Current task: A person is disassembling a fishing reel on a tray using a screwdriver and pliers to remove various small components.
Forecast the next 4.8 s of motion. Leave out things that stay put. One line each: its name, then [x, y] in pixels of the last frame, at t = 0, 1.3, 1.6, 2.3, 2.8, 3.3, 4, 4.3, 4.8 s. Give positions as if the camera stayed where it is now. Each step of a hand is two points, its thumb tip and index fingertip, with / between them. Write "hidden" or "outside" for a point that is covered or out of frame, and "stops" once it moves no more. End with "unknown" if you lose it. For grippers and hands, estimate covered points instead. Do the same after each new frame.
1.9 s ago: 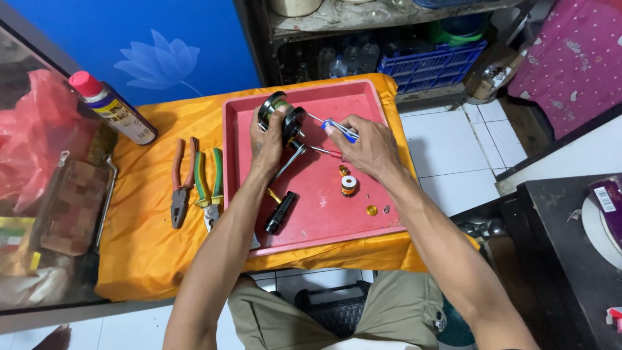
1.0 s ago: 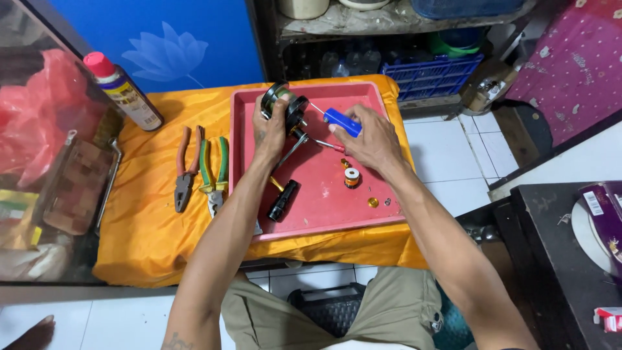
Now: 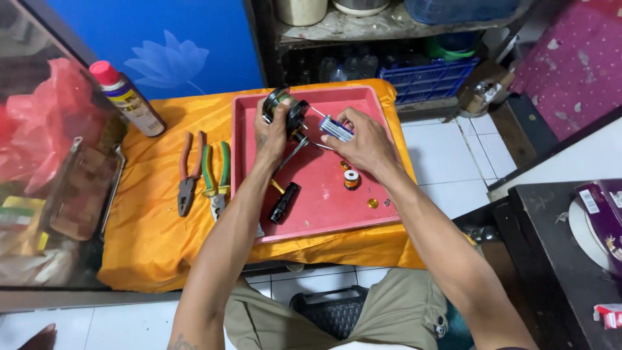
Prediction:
blue folding screwdriver multi-tool: [337, 128] [341, 125] [338, 129] [340, 126] [340, 125] [341, 125] [353, 123] [354, 128] [363, 134]
left hand: [288, 101]/[282, 99] [288, 101]/[282, 101] [286, 101]/[281, 100] [288, 99]/[282, 99] [284, 99]/[280, 100] [280, 99]/[277, 100] [277, 96]/[277, 98] [273, 94]/[299, 110] [278, 95]/[308, 111]
right hand: [325, 142]/[336, 124] [336, 130]/[341, 137] [330, 141]/[334, 120] [334, 133]/[336, 124] [339, 131]/[339, 124] [334, 126]/[337, 124] [349, 133]/[351, 118] [349, 138]/[354, 124] [315, 117]/[317, 100]

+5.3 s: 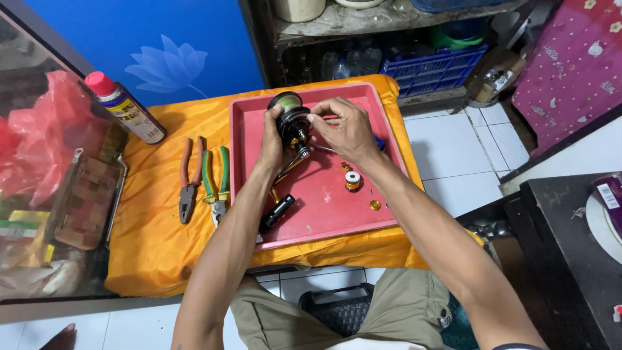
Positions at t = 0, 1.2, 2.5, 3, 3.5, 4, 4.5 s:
black and gold fishing reel: [292, 119] [278, 117] [280, 117] [277, 116] [277, 116] [284, 117] [286, 116]
blue folding screwdriver multi-tool: [375, 142] [352, 126] [327, 132] [329, 130] [326, 130] [334, 124] [319, 149]
left hand: [284, 103]/[306, 111] [252, 97]/[287, 100] [266, 96]/[291, 104] [269, 98]/[272, 99] [269, 99]/[273, 100] [264, 98]/[294, 108] [262, 94]/[293, 99]
right hand: [312, 117]/[312, 111] [354, 140]/[362, 126] [329, 142]/[321, 126] [329, 142]/[325, 122] [327, 141]/[323, 116] [334, 127]/[325, 108] [321, 151]/[307, 126]

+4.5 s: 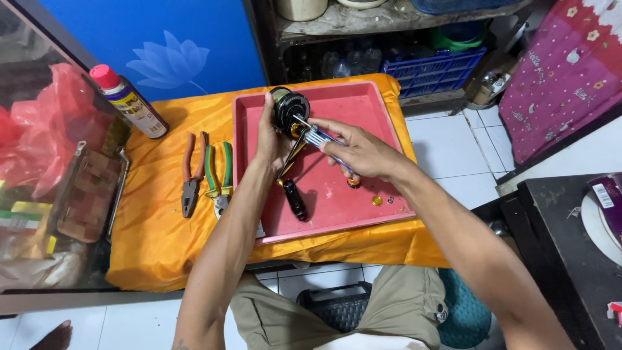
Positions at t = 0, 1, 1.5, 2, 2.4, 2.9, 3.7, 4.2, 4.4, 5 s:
blue folding screwdriver multi-tool: [324, 142] [318, 146] [318, 148] [314, 140] [304, 137] [311, 139] [313, 143] [309, 139] [307, 136] [310, 130]
left hand: [267, 89]/[297, 95] [237, 98]/[291, 99] [257, 94]/[292, 99] [256, 99]/[289, 103] [253, 99]/[285, 104] [248, 91]/[263, 92] [254, 98]/[260, 100] [252, 98]/[257, 98] [253, 101]/[255, 101] [258, 98]/[261, 101]
right hand: [325, 146]/[311, 122] [321, 148]/[306, 128] [319, 147]/[304, 127] [315, 154]/[301, 118] [319, 149]/[287, 124] [313, 147]/[295, 122] [309, 144]/[300, 129] [307, 142]/[296, 125] [307, 146]/[300, 121] [310, 140]/[316, 124]

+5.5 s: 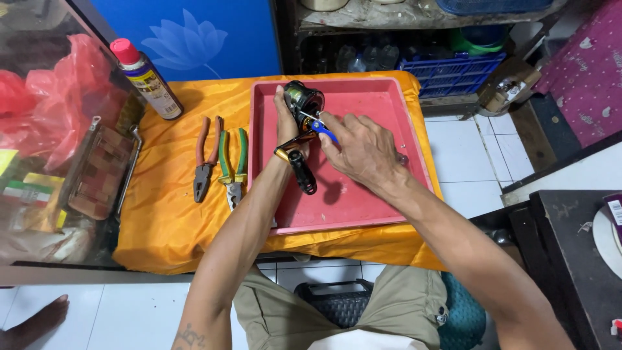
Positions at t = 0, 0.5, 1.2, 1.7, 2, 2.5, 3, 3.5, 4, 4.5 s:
left hand: [282, 87]/[288, 90] [287, 90]/[294, 92] [277, 87]/[282, 91] [280, 89]/[287, 93] [277, 90]/[282, 93] [281, 93]/[283, 94] [281, 94]/[285, 95] [275, 93]/[283, 97] [288, 87]/[302, 98] [280, 88]/[292, 97]
right hand: [323, 138]/[324, 121] [328, 144]/[317, 122] [321, 142]/[331, 127] [329, 142]/[340, 118] [329, 145]/[343, 132] [333, 143]/[349, 142] [331, 142]/[348, 130] [329, 143]/[338, 123] [333, 144]/[339, 128] [330, 149]/[342, 123]

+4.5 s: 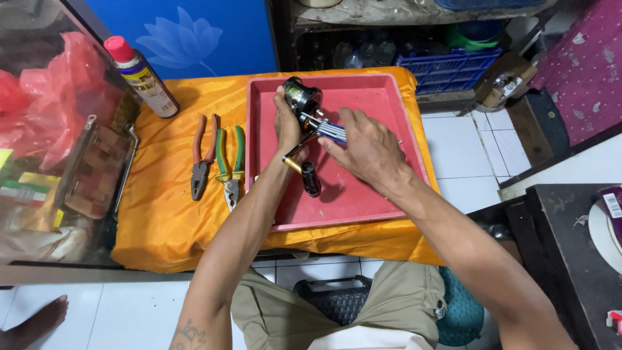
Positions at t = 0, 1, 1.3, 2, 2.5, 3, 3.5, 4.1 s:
right hand: [327, 145]/[340, 119] [334, 144]/[343, 121] [335, 141]/[343, 123] [335, 144]/[337, 120] [337, 145]/[342, 124] [335, 140]/[346, 126] [338, 139]/[348, 124] [335, 140]/[345, 132]

